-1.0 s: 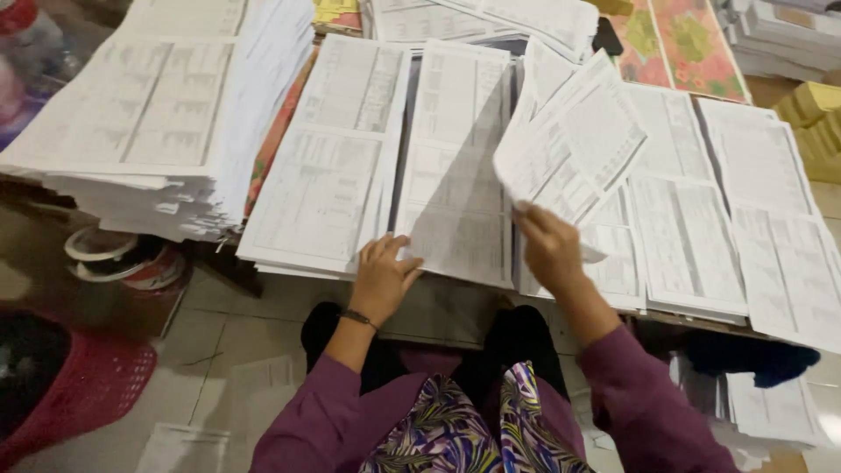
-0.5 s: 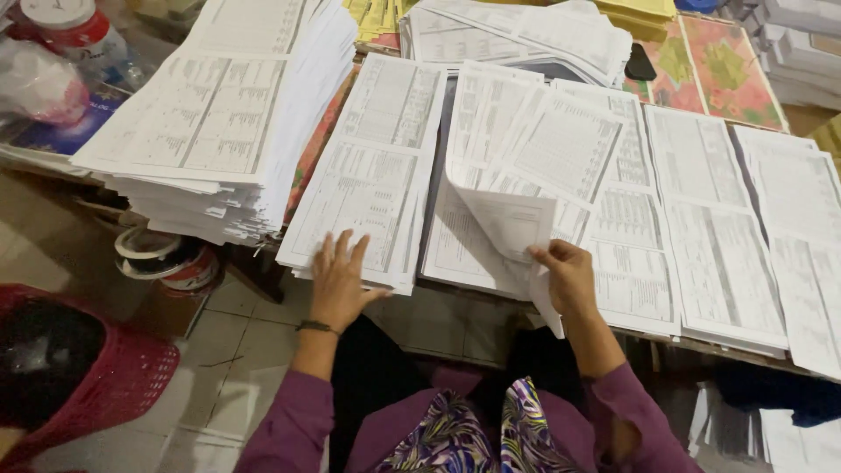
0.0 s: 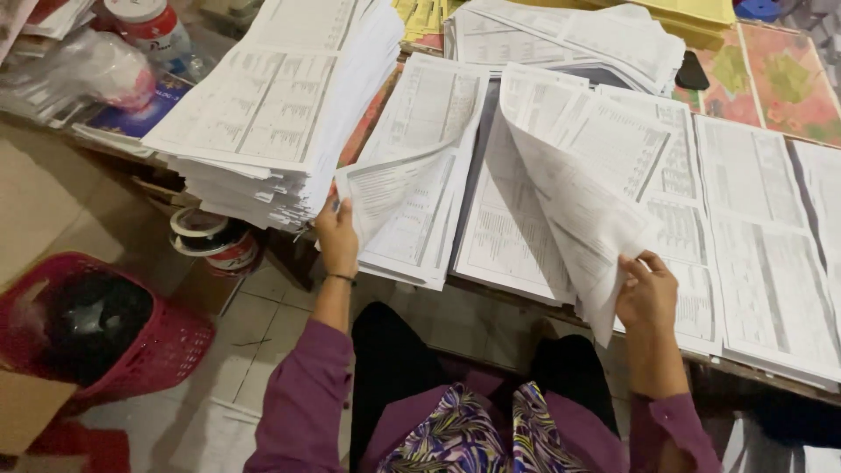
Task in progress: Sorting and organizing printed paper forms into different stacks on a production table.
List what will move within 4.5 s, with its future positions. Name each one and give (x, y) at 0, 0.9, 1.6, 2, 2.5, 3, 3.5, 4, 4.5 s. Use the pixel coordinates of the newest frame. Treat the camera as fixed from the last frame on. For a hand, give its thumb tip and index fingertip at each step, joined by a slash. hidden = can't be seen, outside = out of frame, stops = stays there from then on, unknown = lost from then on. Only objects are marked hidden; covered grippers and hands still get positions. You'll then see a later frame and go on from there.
bunch of long white printed forms: (585, 184) (543, 196) (507, 210) (498, 266) (545, 181) (522, 205) (490, 254) (492, 253) (538, 195)
left hand: (348, 203)/(344, 190) (431, 316)/(424, 310) (409, 290)/(402, 265) (308, 290)/(316, 264) (292, 210)/(307, 186) (359, 196)/(352, 176) (353, 215)/(342, 210) (358, 215)/(351, 213) (350, 178)/(347, 158)
right hand: (626, 260)/(635, 255) (497, 305)/(473, 289) (633, 287)/(636, 273) (736, 263)/(703, 255) (791, 262)/(790, 239) (678, 271)/(690, 246) (664, 272)/(668, 270) (642, 275)/(645, 272) (721, 259)/(716, 254)

